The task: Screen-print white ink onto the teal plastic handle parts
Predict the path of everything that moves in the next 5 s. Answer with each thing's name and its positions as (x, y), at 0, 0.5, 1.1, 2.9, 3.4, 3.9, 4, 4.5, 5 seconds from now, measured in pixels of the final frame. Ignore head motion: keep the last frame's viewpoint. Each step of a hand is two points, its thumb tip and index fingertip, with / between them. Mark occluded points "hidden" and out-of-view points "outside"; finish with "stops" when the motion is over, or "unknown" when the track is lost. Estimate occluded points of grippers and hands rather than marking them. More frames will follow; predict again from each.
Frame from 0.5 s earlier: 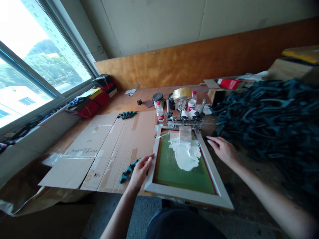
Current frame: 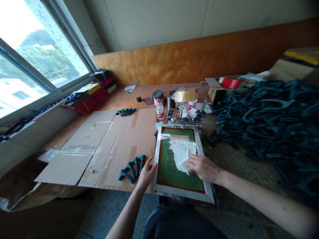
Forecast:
screen printing frame with green mesh: (180, 160) (180, 160) (195, 112) (189, 119) (189, 119) (189, 119) (189, 119) (191, 133) (181, 162)
small squeegee: (186, 163) (185, 156) hidden hidden (189, 112) (189, 112) (189, 112) (189, 112) (182, 144)
bunch of teal plastic handles: (133, 169) (133, 169) hidden (131, 165) (121, 121) stops
left hand: (155, 163)/(153, 157) (156, 163)/(153, 157) (143, 113)/(152, 113) (141, 166)/(134, 164) (128, 124)/(125, 122) (130, 116)/(127, 113) (132, 113)/(130, 111) (145, 124)/(154, 131) (155, 160)/(152, 152)
right hand: (194, 164)/(191, 167) (188, 160)/(184, 159) (194, 155)/(200, 156) unknown

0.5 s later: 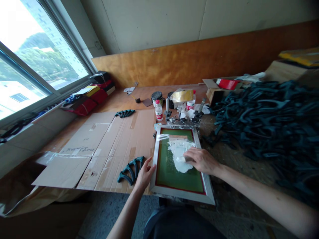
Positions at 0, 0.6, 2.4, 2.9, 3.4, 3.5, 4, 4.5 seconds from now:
screen printing frame with green mesh: (179, 161) (193, 113) (188, 120) (188, 120) (188, 120) (188, 120) (190, 133) (180, 162)
small squeegee: (183, 157) hidden hidden (187, 113) (187, 113) (187, 113) (187, 113) (180, 145)
bunch of teal plastic handles: (132, 170) hidden (130, 167) (121, 122) stops
left hand: (155, 164)/(152, 159) (142, 115)/(151, 115) (141, 167)/(134, 165) (127, 125)/(124, 123) (129, 118)/(126, 114) (131, 115)/(130, 112) (143, 125)/(152, 132) (154, 162)/(152, 153)
right hand: (187, 161)/(183, 159) (193, 155)/(198, 156) unknown

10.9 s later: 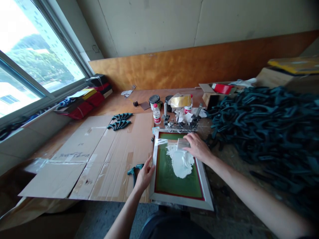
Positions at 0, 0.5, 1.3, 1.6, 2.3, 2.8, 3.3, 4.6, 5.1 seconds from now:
screen printing frame with green mesh: (178, 166) (178, 166) (190, 118) (180, 118) (180, 118) (185, 151) (178, 165) (190, 118) (189, 118)
small squeegee: (183, 143) (183, 164) hidden hidden hidden (183, 127) (180, 158) hidden hidden
teal plastic handle: hidden hidden (184, 164) (168, 173) hidden hidden (127, 179) stops
teal plastic handle: hidden hidden hidden hidden (219, 161) hidden hidden (185, 164) (128, 177)
left hand: (154, 166)/(151, 158) (155, 166)/(153, 160) (142, 120)/(151, 123) (169, 169)/(174, 173) unknown
right hand: (185, 147)/(185, 139) (189, 169)/(184, 171) (193, 153)/(197, 153) (178, 173)/(179, 174) (221, 167)/(214, 161) unknown

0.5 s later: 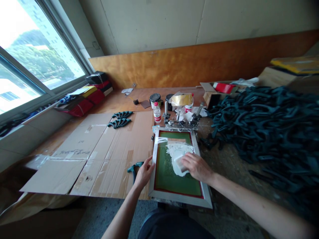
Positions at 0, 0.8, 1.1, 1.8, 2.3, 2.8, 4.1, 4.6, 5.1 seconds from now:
screen printing frame with green mesh: (177, 165) (191, 117) (181, 117) (181, 117) (186, 150) (178, 164) (191, 117) stops
small squeegee: (183, 163) hidden hidden hidden (184, 126) (180, 157) hidden hidden hidden
teal plastic handle: hidden (184, 162) (168, 171) hidden hidden (127, 176) stops
teal plastic handle: hidden hidden hidden (219, 161) hidden hidden (185, 163) (128, 175) (126, 180)
left hand: (155, 164)/(153, 158) (143, 118)/(152, 122) (169, 167)/(174, 171) unknown
right hand: (189, 167)/(183, 169) (193, 152)/(197, 152) (178, 172)/(179, 173) (220, 167)/(214, 160) unknown

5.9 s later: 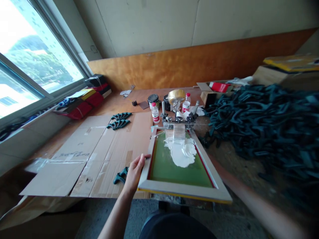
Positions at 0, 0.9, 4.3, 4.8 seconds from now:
screen printing frame with green mesh: (179, 161) (175, 161) (175, 161) (195, 118)
small squeegee: (179, 132) (181, 164) (191, 116) (186, 128)
left hand: (144, 156)/(150, 156) (152, 167)/(150, 161) (123, 135)/(118, 133) (136, 116)/(148, 124)
right hand: (195, 155)/(195, 154) (187, 164)/(181, 166) (183, 164)/(179, 158) (184, 164)/(181, 156)

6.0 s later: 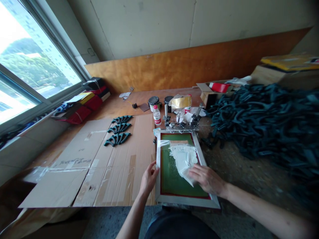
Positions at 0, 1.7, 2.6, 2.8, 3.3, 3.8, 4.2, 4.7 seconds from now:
screen printing frame with green mesh: (181, 165) (181, 165) (181, 165) (190, 122) (183, 167) (183, 167) (184, 168) (192, 119)
small squeegee: (189, 174) (175, 120) hidden hidden (177, 147) (186, 164) (183, 141) hidden
teal plastic handle: hidden (141, 170) (150, 180) (150, 180) (150, 180) (150, 180) (150, 180) hidden
teal plastic handle: hidden (211, 146) (187, 164) (187, 164) hidden hidden hidden (187, 163)
left hand: (158, 167)/(156, 163) (141, 180)/(144, 175) (145, 134)/(150, 133) (141, 127)/(155, 132) (158, 167)/(154, 161) (157, 167)/(156, 162) (157, 164)/(155, 159) (152, 133)/(156, 132)
right hand: (192, 174)/(187, 175) (211, 140)/(210, 136) (195, 168)/(184, 164) (203, 162)/(193, 157) (185, 151)/(183, 148) (194, 167)/(188, 169) (185, 145)/(180, 135) (193, 162)/(197, 163)

